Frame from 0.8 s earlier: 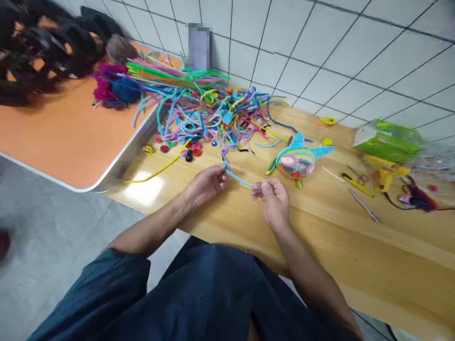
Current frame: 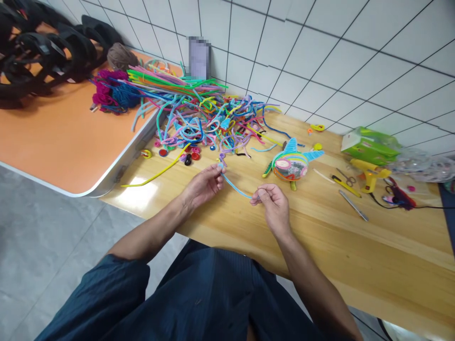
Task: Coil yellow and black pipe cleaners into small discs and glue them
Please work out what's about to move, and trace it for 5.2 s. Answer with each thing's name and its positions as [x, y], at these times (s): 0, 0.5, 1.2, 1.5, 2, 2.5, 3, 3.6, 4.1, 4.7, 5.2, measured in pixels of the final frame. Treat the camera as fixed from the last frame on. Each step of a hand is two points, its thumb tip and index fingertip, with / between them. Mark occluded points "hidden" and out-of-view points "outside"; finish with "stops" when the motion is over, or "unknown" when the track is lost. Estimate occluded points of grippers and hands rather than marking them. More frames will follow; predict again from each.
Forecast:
light blue pipe cleaner: [237, 189] [247, 201] [260, 207] [262, 210] [265, 206] [263, 203] [276, 201] [286, 195] [274, 209] [281, 208] [278, 213]
left hand: [226, 169]/[222, 167] [237, 180]/[229, 180] [260, 206]/[251, 206] [250, 208]/[248, 201] [249, 196]/[247, 188] [243, 180]/[236, 181] [246, 195]/[243, 198] [258, 208]/[267, 198] [241, 194]/[236, 199] [241, 199]/[237, 203] [244, 198]/[224, 203]
right hand: [259, 188]/[259, 190] [262, 197]/[261, 196] [255, 212]/[252, 213] [264, 211]/[263, 218] [268, 209]/[264, 214] [272, 210]/[270, 215] [289, 205]/[285, 206] [293, 209]/[288, 210] [302, 218]/[298, 221] [325, 219]/[321, 222] [317, 225]/[316, 229]

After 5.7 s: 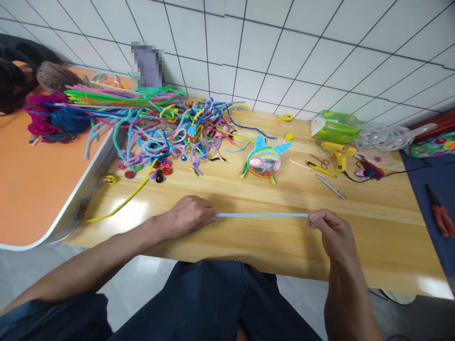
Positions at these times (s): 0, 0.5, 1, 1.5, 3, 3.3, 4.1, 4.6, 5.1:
light blue pipe cleaner: [262, 215] [270, 213] [280, 205] [277, 219] [279, 228] [285, 228] [337, 199] stops
left hand: [219, 216]/[206, 222] [222, 212]/[211, 222] [226, 213]/[221, 223] [223, 227]/[218, 236] [262, 224]/[259, 228] [254, 222]/[248, 228] [206, 165]/[203, 166] [199, 152]/[196, 156] [200, 156]/[200, 159]
right hand: [308, 215]/[313, 226] [323, 212]/[324, 223] [339, 201]/[343, 213] [329, 208]/[333, 222] [281, 233]/[275, 222] [313, 232]/[306, 234] [344, 201]/[350, 194] [272, 206]/[265, 204] [232, 200]/[224, 188]

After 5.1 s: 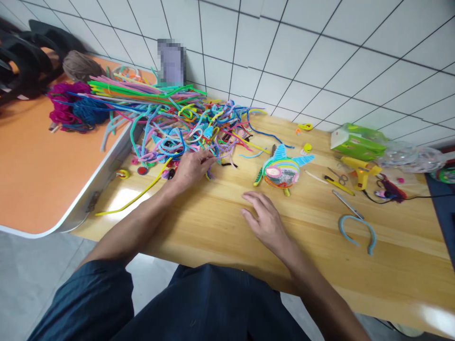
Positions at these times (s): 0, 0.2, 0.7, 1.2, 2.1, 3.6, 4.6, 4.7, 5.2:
left hand: [214, 158]/[213, 162] [218, 163]/[218, 165] [220, 167]/[213, 178] [219, 165]/[212, 177] [219, 154]/[223, 151] unknown
right hand: [245, 208]/[238, 195] [227, 186]/[223, 167] [224, 167]/[217, 162] [226, 165]/[219, 165] [229, 166]/[226, 169] [246, 166]/[235, 169] [225, 148]/[228, 136] [223, 149]/[227, 139] [230, 143]/[232, 143]

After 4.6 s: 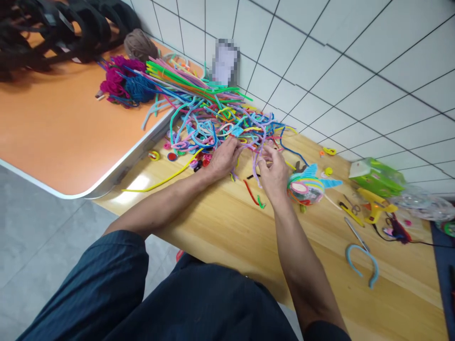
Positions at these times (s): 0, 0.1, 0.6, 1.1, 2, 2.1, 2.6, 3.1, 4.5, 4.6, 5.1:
yellow pipe cleaner: hidden hidden hidden hidden hidden hidden [242, 153] [242, 153] [237, 142] [237, 143] [244, 161]
lilac pipe cleaner: [255, 161] [254, 160] [254, 162] [256, 163] [255, 167] [254, 165] [235, 162] hidden hidden hidden hidden
left hand: [239, 148]/[240, 151] [240, 147]/[240, 150] [243, 154]/[242, 157] [242, 153]/[241, 155] [246, 159]/[243, 162] [244, 156]/[240, 159] [216, 134]/[212, 125] [223, 143]/[225, 131] [226, 148]/[234, 143] stops
right hand: [257, 155]/[261, 144] [255, 155]/[259, 146] [266, 152]/[264, 152] [284, 158]/[275, 160] [281, 161]/[273, 153] [254, 159]/[252, 148] [240, 171]/[239, 160] [243, 162]/[243, 149] [236, 156]/[237, 158] [239, 159]/[239, 162] [263, 196]/[256, 193]

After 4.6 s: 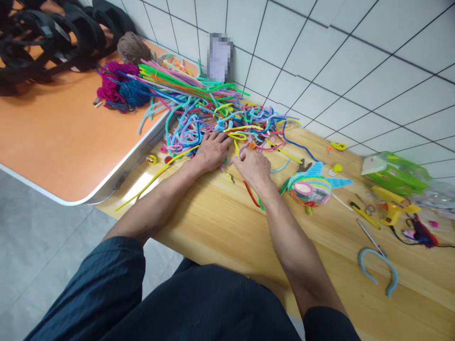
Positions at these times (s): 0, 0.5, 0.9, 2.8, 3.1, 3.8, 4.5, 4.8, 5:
yellow pipe cleaner: [236, 142] [241, 162] [257, 200] [263, 206] [250, 194] [348, 149] [332, 262] [324, 253] [317, 245]
right hand: [239, 159]/[239, 162] [262, 199]/[256, 195] [278, 240]/[267, 233] [267, 236]/[205, 222] [268, 224]/[259, 217] [293, 230]/[285, 225] [345, 258]/[330, 242] [345, 261]/[326, 250] [331, 263]/[315, 250]

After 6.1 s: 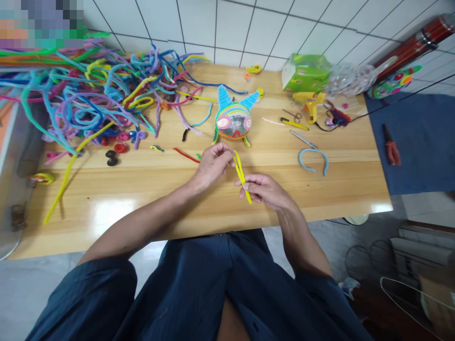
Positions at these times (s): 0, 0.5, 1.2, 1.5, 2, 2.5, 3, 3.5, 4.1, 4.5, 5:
yellow pipe cleaner: [240, 170] [236, 172] [226, 171] [223, 169] [203, 126] [240, 101] [224, 113] [205, 144] [193, 103] [204, 94] [211, 126]
decorated ball toy with blue ears: [233, 120] [233, 120] [233, 120] [233, 120] [233, 120] [260, 101] [252, 78] stops
green and yellow handled pliers: [216, 134] [216, 134] [216, 134] [216, 134] [216, 134] [216, 134] [216, 134] [229, 114] [234, 117] [230, 116] [218, 105]
left hand: [233, 153]/[232, 155] [227, 153]/[222, 155] [216, 152]/[213, 154] [219, 149]/[212, 154] [206, 130]/[206, 135] [239, 107]/[238, 112] [227, 119]/[221, 126] [209, 148]/[204, 152] [203, 109]/[197, 123] [213, 108]/[207, 118] [224, 112]/[222, 125]
right hand: [241, 187]/[235, 185] [242, 190]/[234, 190] [235, 192]/[225, 191] [231, 191]/[221, 191] [248, 141]/[256, 123] [259, 120]/[266, 94] [275, 122]/[276, 119] [244, 127]/[242, 123] [248, 104]/[224, 130] [226, 133]/[222, 142] [210, 146]/[210, 139]

